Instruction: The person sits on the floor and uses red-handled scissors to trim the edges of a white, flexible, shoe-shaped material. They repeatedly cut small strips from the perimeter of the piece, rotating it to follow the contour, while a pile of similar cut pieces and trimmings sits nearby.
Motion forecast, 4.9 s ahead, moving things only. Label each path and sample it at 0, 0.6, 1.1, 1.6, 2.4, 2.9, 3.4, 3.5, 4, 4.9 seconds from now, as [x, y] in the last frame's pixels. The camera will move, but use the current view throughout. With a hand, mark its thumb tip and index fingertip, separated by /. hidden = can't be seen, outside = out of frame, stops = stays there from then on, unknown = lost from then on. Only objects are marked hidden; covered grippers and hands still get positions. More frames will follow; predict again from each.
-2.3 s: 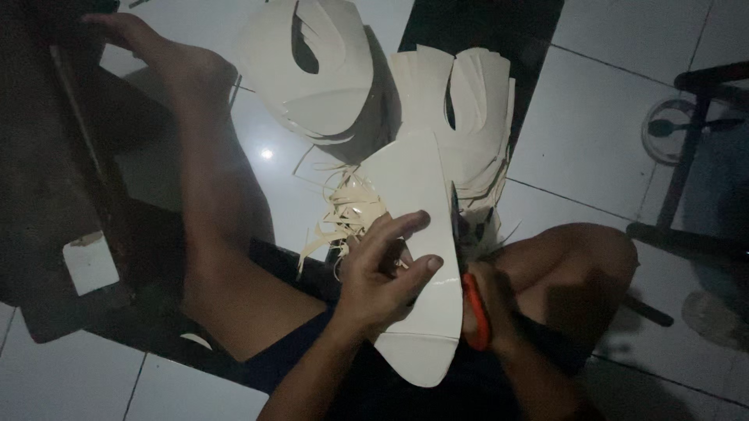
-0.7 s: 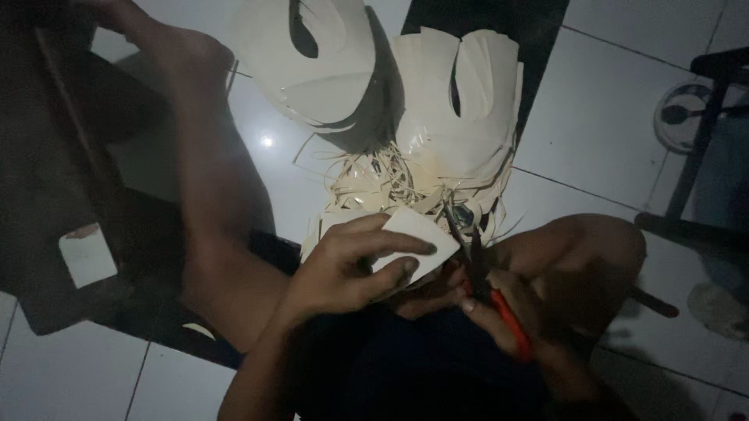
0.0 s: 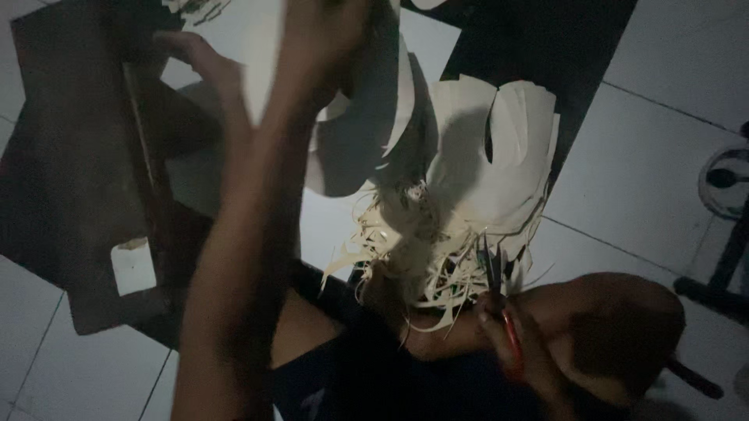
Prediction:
red-handled scissors: [496, 295] [526, 266] [544, 262] [559, 280] [525, 293] [530, 284] [530, 291] [534, 286] [523, 306] [517, 320]
white shoe-shaped piece: [334, 105] [404, 92] stops
white shoe-shaped piece: [489, 166] [524, 146] [543, 119] [518, 184] [474, 247] [489, 258] [481, 252] [479, 250] [436, 200] [476, 205]
left hand: [359, 3]/outside [492, 193]/[500, 156] [518, 180]/[501, 160] [508, 213]/[455, 178] [497, 233]/[500, 221] [511, 240]/[508, 226] [513, 244]/[514, 231] [514, 250]/[515, 237] [465, 248]/[424, 195] [484, 260]/[452, 201]
right hand: [482, 314]/[480, 317] [512, 275]/[489, 278] [526, 269]/[506, 273] [548, 288]/[527, 294] [505, 308]/[492, 305] [505, 305]/[492, 311] [509, 312]/[510, 338] [512, 308]/[512, 338] [508, 333]/[503, 339] [504, 335]/[504, 345]

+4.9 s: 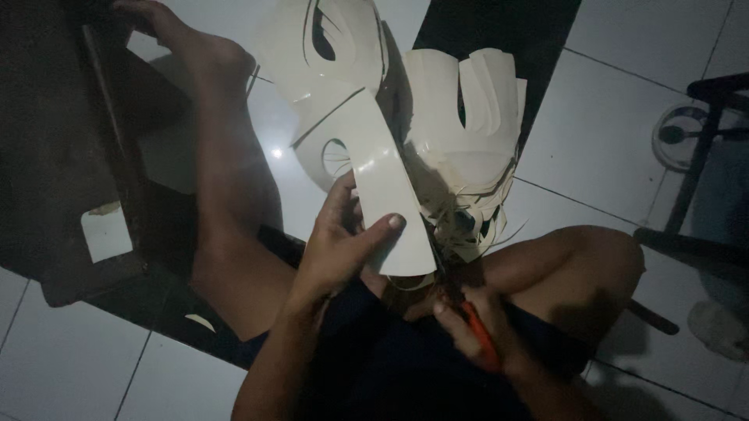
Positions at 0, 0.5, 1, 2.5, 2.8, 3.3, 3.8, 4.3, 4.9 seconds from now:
red-handled scissors: [452, 287] [462, 279] [463, 277] [463, 264] [463, 270] [466, 264] [465, 268] [469, 270] [469, 284]
white shoe-shaped piece: [369, 164] [396, 183] [396, 192] [393, 210] [392, 210] [396, 215] [393, 218] [382, 218] [376, 216]
left hand: [402, 225]/[377, 172] [421, 236]/[401, 185] [427, 241]/[405, 184] [438, 232]/[426, 251] [428, 229]/[423, 220] [435, 238]/[433, 230] [418, 229]/[422, 226] [405, 219]/[407, 218] [408, 240]/[402, 231]
right hand: [438, 301]/[441, 312] [440, 287]/[440, 292] [445, 287]/[443, 287] [452, 282]/[456, 293] [452, 287]/[449, 300] [461, 284]/[454, 302] [469, 281]/[447, 303] [476, 298]/[453, 292] [482, 306]/[464, 323]

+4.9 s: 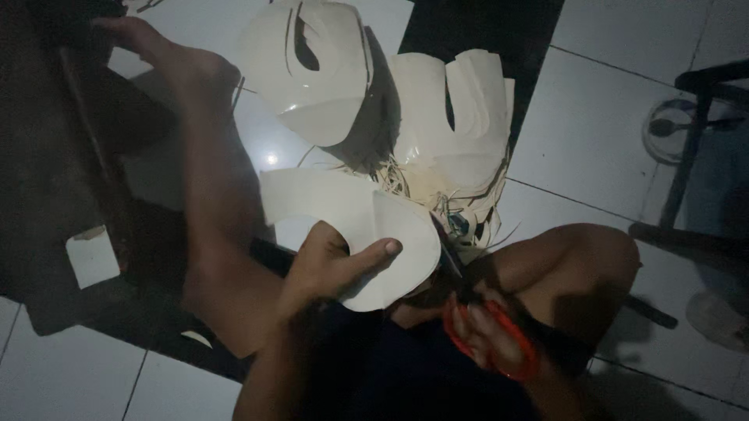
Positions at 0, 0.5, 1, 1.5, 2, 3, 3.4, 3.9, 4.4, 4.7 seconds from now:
red-handled scissors: [462, 284] [467, 291] [459, 293] [464, 288] [447, 286] [456, 279] [457, 280] [448, 274] [462, 254] [454, 263]
white shoe-shaped piece: [363, 222] [368, 223] [371, 216] [383, 225] [381, 208] [405, 233] [407, 237] [407, 250] [433, 272] [415, 243]
left hand: [395, 245]/[390, 235] [391, 243]/[386, 240] [400, 240]/[395, 234] [417, 261]/[406, 260] [395, 223]/[359, 177] [424, 248]/[403, 199] [424, 250]/[405, 200] [415, 231]/[393, 194] [447, 256]/[427, 217] [434, 241]/[421, 210]
right hand: [476, 306]/[460, 323] [472, 307]/[466, 322] [455, 306]/[461, 332] [449, 310]/[452, 323] [447, 318]/[449, 329] [455, 283]/[452, 300] [440, 281]/[440, 300] [445, 284]/[443, 302] [445, 266]/[442, 285] [438, 272]/[437, 292]

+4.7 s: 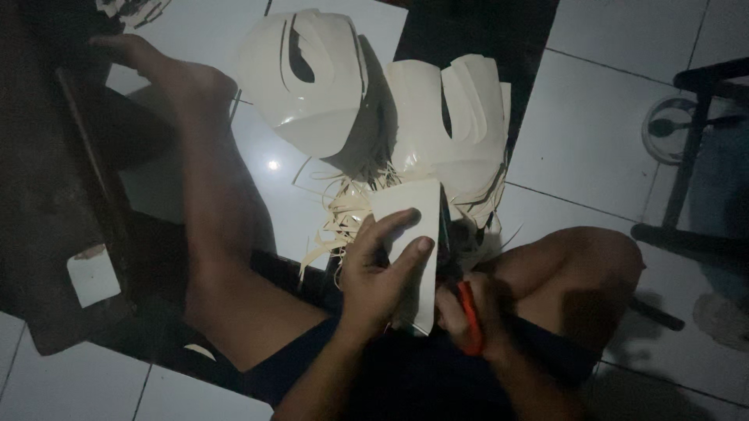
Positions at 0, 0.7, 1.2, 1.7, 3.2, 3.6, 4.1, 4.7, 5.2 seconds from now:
red-handled scissors: [454, 269] [474, 296] [473, 295] [478, 307] [497, 219] [486, 203] [497, 199] [494, 192] [473, 216]
white shoe-shaped piece: [412, 251] [405, 265] [405, 264] [407, 277] [327, 68] [310, 68] stops
white shoe-shaped piece: [449, 143] [449, 143] [449, 143] [449, 143] [449, 143] [449, 143] [455, 130] [402, 116] [356, 204]
left hand: [431, 250]/[418, 218] [414, 288]/[427, 268] [417, 289]/[427, 269] [419, 300]/[433, 280] [296, 100]/[291, 63] [368, 142]/[360, 117] [430, 182]/[434, 150] [410, 203]/[357, 146] [384, 254]/[332, 203]
right hand: [438, 278]/[437, 298] [461, 320]/[464, 317] [461, 323]/[462, 315] [466, 319]/[463, 311] [462, 231]/[465, 242] [460, 215]/[463, 223] [476, 200]/[468, 209] [483, 203]/[488, 190] [459, 234]/[449, 219]

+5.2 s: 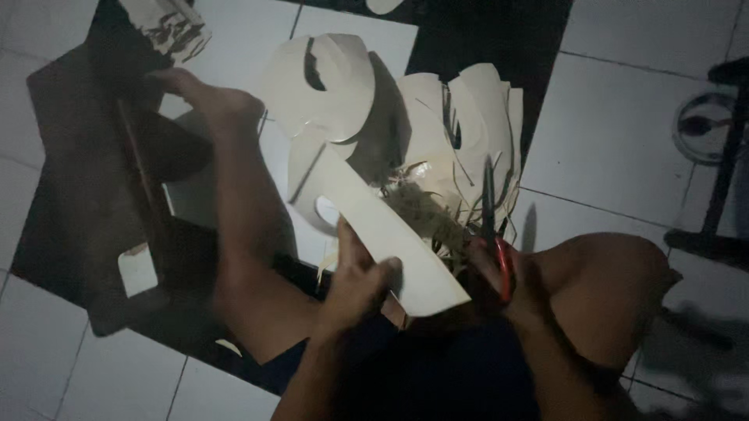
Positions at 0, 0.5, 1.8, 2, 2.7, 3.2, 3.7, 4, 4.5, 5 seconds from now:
red-handled scissors: [490, 228] [526, 164] [541, 289] [541, 291] [532, 286] [532, 279] [539, 274] [503, 306] [484, 304] [486, 305]
white shoe-shaped piece: [363, 216] [432, 268] [413, 299] [412, 300] [406, 297] [408, 282] [395, 237] [379, 177] [359, 192] [372, 191]
left hand: [395, 264]/[350, 215] [437, 355]/[442, 284] [476, 257]/[493, 243] [482, 255]/[502, 248] [474, 253]/[489, 249] [487, 250]/[489, 246] [453, 238]/[422, 205] [434, 246]/[411, 179] [420, 252]/[384, 178] [427, 260]/[396, 185]
right hand: [475, 245]/[467, 231] [490, 195]/[490, 188] [502, 311]/[501, 316] [505, 311]/[499, 311] [499, 307]/[499, 317] [500, 299]/[495, 306] [506, 298]/[506, 299] [479, 325]/[482, 323] [471, 331]/[476, 348] [473, 337]/[478, 355]

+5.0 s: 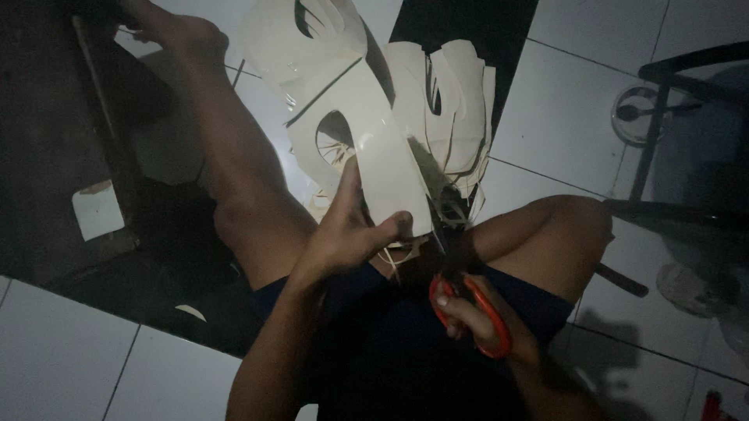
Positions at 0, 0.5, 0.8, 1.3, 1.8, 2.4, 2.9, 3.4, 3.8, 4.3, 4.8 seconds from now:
red-handled scissors: [451, 267] [450, 278] [449, 271] [453, 265] [456, 251] [504, 176] [495, 186] [497, 203] [463, 226] [454, 207] [441, 240]
white shoe-shaped piece: [369, 134] [374, 137] [387, 140] [402, 149] [416, 144] [430, 88] [430, 101] [421, 134] [379, 138] [371, 161] [374, 157]
left hand: [406, 217]/[377, 146] [412, 213]/[387, 157] [421, 223]/[397, 157] [437, 216]/[411, 162] [459, 182]/[421, 138] [486, 128]/[433, 64] [474, 105]/[436, 59] [468, 144]/[439, 134] [410, 140]/[409, 124] [414, 161]/[418, 162] [393, 155]/[399, 157]
right hand: [439, 295]/[442, 312] [437, 301]/[450, 326] [439, 292]/[445, 310] [441, 288]/[445, 305] [440, 266]/[444, 282] [472, 170]/[472, 190] [466, 202]/[469, 220] [466, 210]/[468, 228] [442, 237]/[444, 255] [433, 231]/[437, 249] [419, 254]/[423, 274]

